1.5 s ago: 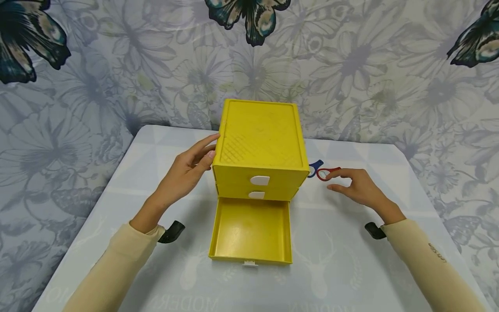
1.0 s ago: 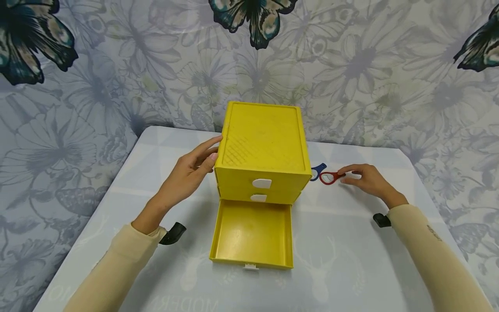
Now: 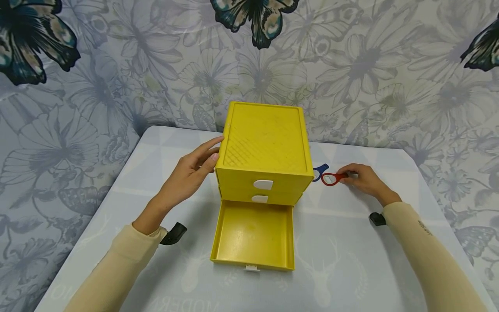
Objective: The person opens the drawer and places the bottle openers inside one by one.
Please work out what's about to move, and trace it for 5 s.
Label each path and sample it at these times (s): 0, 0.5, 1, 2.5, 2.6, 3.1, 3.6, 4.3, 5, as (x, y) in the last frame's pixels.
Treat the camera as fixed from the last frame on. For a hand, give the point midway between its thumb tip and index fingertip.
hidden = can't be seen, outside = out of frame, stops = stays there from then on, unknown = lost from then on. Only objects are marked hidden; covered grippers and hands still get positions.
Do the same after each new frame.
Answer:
red bottle opener: (334, 179) (335, 179) (338, 181) (274, 226) (269, 228) (255, 229) (254, 231) (246, 231) (246, 231)
right hand: (340, 177) (342, 179) (346, 182) (281, 227) (275, 228) (260, 231) (258, 234) (256, 233) (293, 226)

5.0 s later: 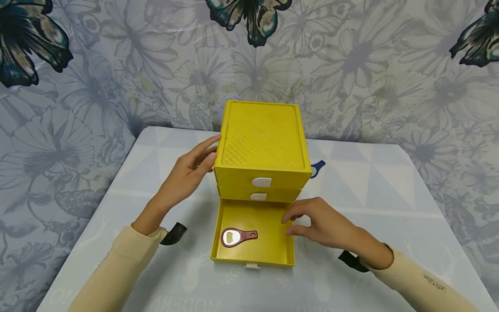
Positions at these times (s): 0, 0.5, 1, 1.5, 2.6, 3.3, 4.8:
blue bottle opener: (316, 168) (316, 168) (316, 168) (316, 168) (316, 168) (321, 178) (294, 217)
right hand: (285, 231) (307, 215) (320, 189) (322, 173) (320, 170) (328, 180) (303, 219)

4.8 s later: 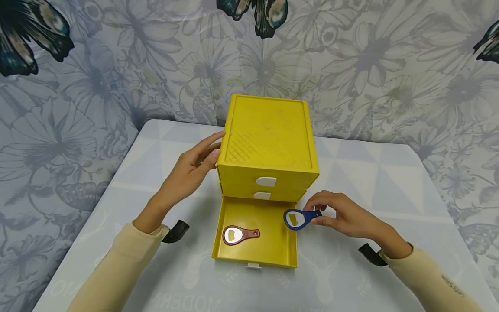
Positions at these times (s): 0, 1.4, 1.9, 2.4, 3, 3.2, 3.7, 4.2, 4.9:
blue bottle opener: (301, 218) (264, 219) (264, 221) (261, 221) (261, 221) (261, 221) (261, 221) (261, 221) hidden
yellow plastic drawer with white handle: (257, 234) (257, 234) (257, 234) (257, 234) (257, 234) (257, 234) (257, 234) (256, 227) (260, 212)
right hand: (309, 219) (269, 223) (268, 225) (269, 230) (265, 289) (264, 283) (262, 278) (261, 268) (266, 234)

